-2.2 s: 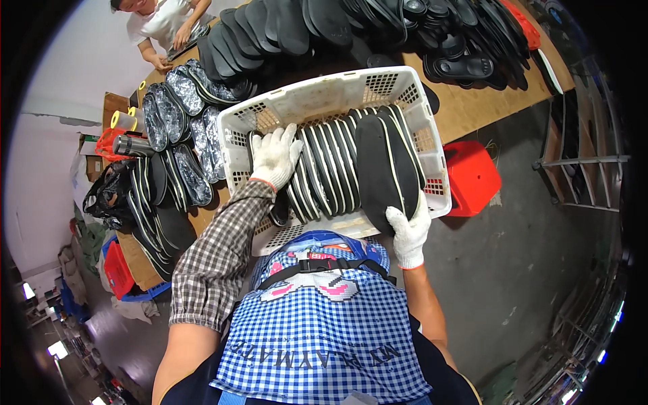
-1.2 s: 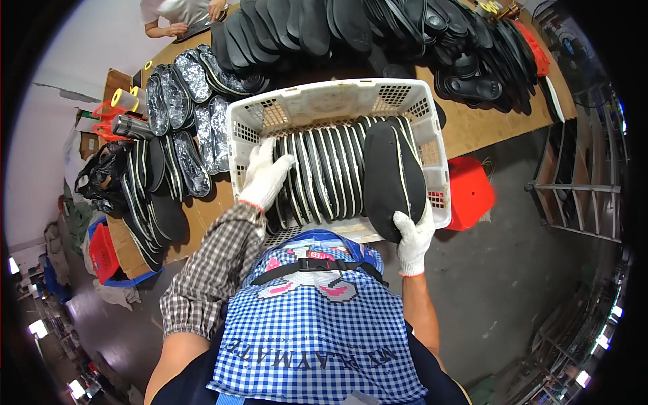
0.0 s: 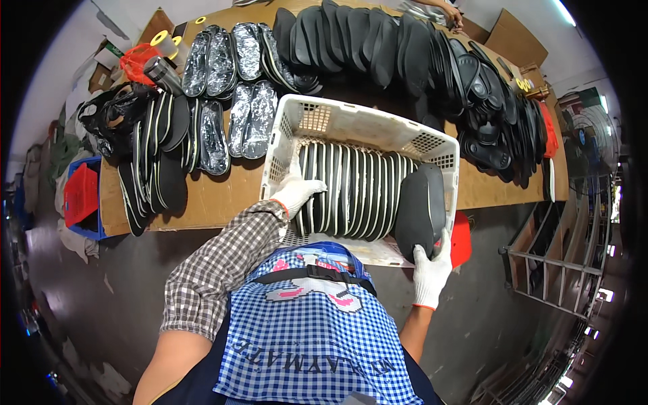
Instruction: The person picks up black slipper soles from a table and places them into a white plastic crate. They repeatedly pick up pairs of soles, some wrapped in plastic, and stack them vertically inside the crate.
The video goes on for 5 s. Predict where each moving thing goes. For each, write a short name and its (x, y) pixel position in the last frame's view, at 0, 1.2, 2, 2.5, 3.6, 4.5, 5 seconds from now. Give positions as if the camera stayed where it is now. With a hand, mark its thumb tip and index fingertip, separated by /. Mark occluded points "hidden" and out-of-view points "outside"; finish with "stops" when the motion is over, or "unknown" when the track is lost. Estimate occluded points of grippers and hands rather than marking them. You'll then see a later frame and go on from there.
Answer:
pair of black slipper soles: (420, 211) (422, 205) (422, 205) (422, 205) (419, 193) (400, 198) (356, 200)
left hand: (322, 186)/(311, 171) (341, 196)/(340, 179) (321, 190)/(327, 186) (308, 141)/(304, 143) (317, 146)/(314, 136) (295, 204)/(296, 189) (276, 194)/(278, 184)
right hand: (416, 248)/(442, 229) (279, 186)/(283, 182) (331, 198)/(335, 177) (297, 235)/(287, 197) (395, 200)/(426, 183) (407, 186)/(401, 161) (364, 192)/(357, 177)

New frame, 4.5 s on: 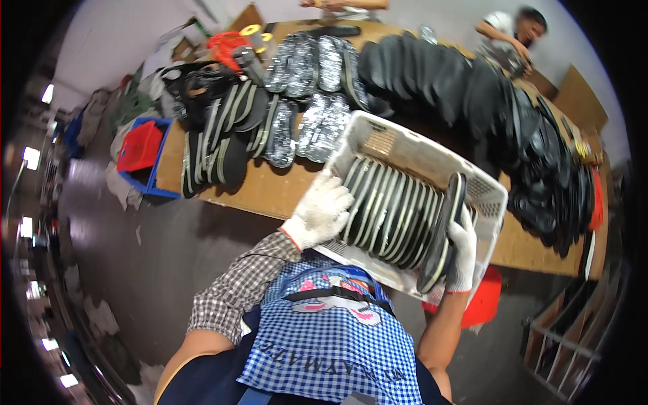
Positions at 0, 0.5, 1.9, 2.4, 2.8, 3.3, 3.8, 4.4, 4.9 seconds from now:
pair of black slipper soles: (443, 233) (402, 227) (202, 136) hidden hidden hidden hidden hidden hidden
small stack of black slipper soles: (236, 109) (236, 109) (236, 109) (230, 117) (225, 117) (228, 118) (262, 154) (280, 200) (279, 207)
left hand: (345, 214)/(351, 200) (330, 198)/(335, 189) (193, 152)/(205, 125) (227, 158)/(206, 130) (209, 156)/(202, 125) (211, 158)/(206, 125) (244, 202)/(241, 157) (270, 214)/(268, 190) (271, 195)/(280, 192)
right hand: (452, 223)/(453, 198) (412, 221)/(409, 206) (264, 100)/(277, 110) (250, 111)/(259, 110) (236, 117)/(251, 108) (226, 141)/(252, 125) (255, 193)/(281, 171) (277, 211)/(308, 197) (279, 212)/(304, 206)

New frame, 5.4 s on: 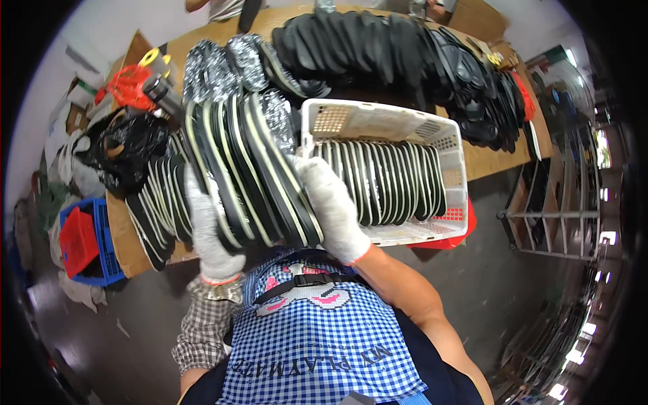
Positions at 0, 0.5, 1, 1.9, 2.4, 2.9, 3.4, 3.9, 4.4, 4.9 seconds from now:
small stack of black slipper soles: (253, 174) (345, 181) (345, 180) (436, 175) (427, 175) (425, 175) (440, 168) (440, 173) stops
left hand: (195, 192)/(199, 162) (328, 176)/(324, 146) (337, 173)/(325, 154) (444, 179)/(435, 159) (436, 190)/(432, 166) (425, 192)/(415, 163) (429, 202)/(416, 176) (297, 196)/(291, 178) (160, 238)/(140, 239) (160, 210)/(139, 213)
right hand: (301, 171)/(283, 162) (359, 201)/(364, 174) (365, 190)/(378, 173) (451, 177)/(465, 153) (448, 185)/(454, 174) (446, 183)/(453, 175) (446, 179)/(457, 165) (345, 181)/(343, 164) (207, 200)/(219, 196) (200, 185)/(209, 200)

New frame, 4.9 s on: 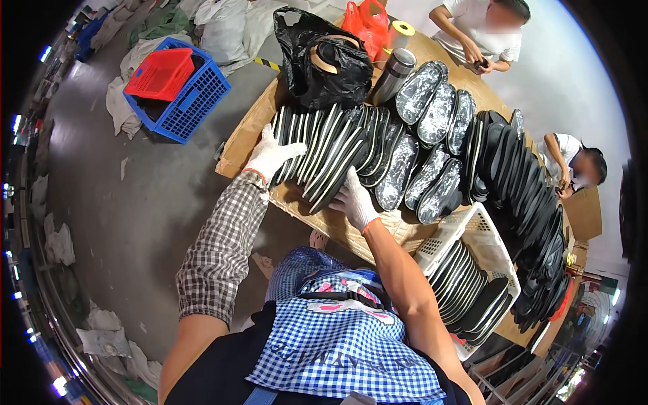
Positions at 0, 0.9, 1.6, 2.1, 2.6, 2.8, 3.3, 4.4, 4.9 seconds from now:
large stack of black slipper soles: (317, 152) (308, 158) (309, 185) (301, 183) (308, 228) (336, 225) (433, 240) (462, 270) (464, 284)
left hand: (302, 147)/(271, 125) (287, 155)/(280, 133) (292, 198)/(292, 177) (266, 172)/(274, 170) (238, 189)/(256, 174) (263, 176)/(282, 164) (382, 157)/(398, 156) (503, 229)/(505, 234) (492, 252)/(493, 259)
right hand: (352, 166)/(335, 176) (330, 165)/(303, 163) (323, 206)/(315, 198) (322, 193)/(318, 175) (371, 268)/(353, 218) (387, 275)/(385, 235) (427, 301)/(456, 282) (448, 286)/(460, 280) (448, 289)/(456, 285)

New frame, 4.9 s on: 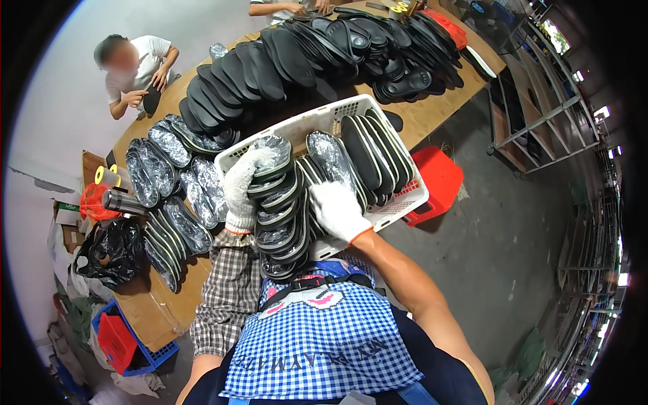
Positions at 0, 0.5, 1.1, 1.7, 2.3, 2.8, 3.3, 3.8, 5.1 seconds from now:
large stack of black slipper soles: (277, 206) (281, 205) (282, 204) (284, 205) (291, 205) (302, 201) (312, 192) (307, 194) (306, 191)
left hand: (251, 161)/(268, 155) (259, 163)/(274, 157) (260, 162)/(275, 156) (262, 160)/(279, 155) (252, 189)/(255, 183) (274, 210)/(288, 204) (289, 200)/(270, 183) (294, 211)/(264, 186) (313, 230)/(264, 202)
right hand: (314, 203)/(317, 191) (342, 174)/(348, 153) (356, 159)/(361, 136) (335, 159)/(345, 137) (295, 168)/(294, 164) (303, 164)/(308, 162) (358, 175)/(353, 160) (343, 218)/(362, 191) (260, 158)/(269, 150)

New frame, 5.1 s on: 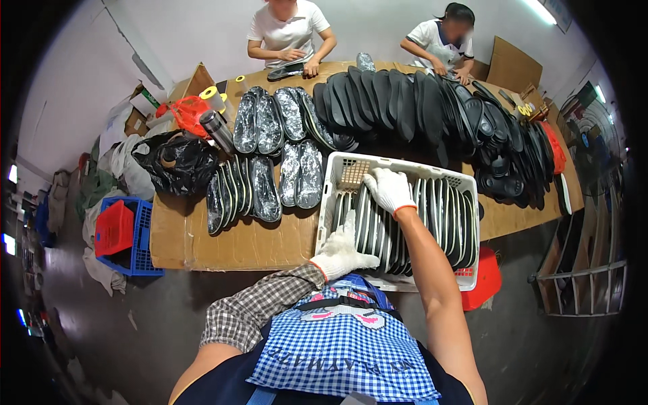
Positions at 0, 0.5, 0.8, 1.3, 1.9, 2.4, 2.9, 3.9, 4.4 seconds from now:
left hand: (375, 263)/(347, 215) (378, 259)/(349, 214) (368, 241)/(346, 203) (366, 240)/(347, 204) (367, 239)/(350, 204) (364, 239)/(344, 209) (372, 237)/(353, 203) (350, 259)/(347, 236) (207, 223)/(218, 226)
right hand: (365, 178)/(375, 175) (365, 189)/(373, 183) (358, 190)/(370, 184) (427, 178)/(433, 170) (413, 186)/(415, 188) (378, 247)/(393, 207) (379, 277)/(389, 249) (356, 228)/(359, 213) (357, 230)/(360, 214)

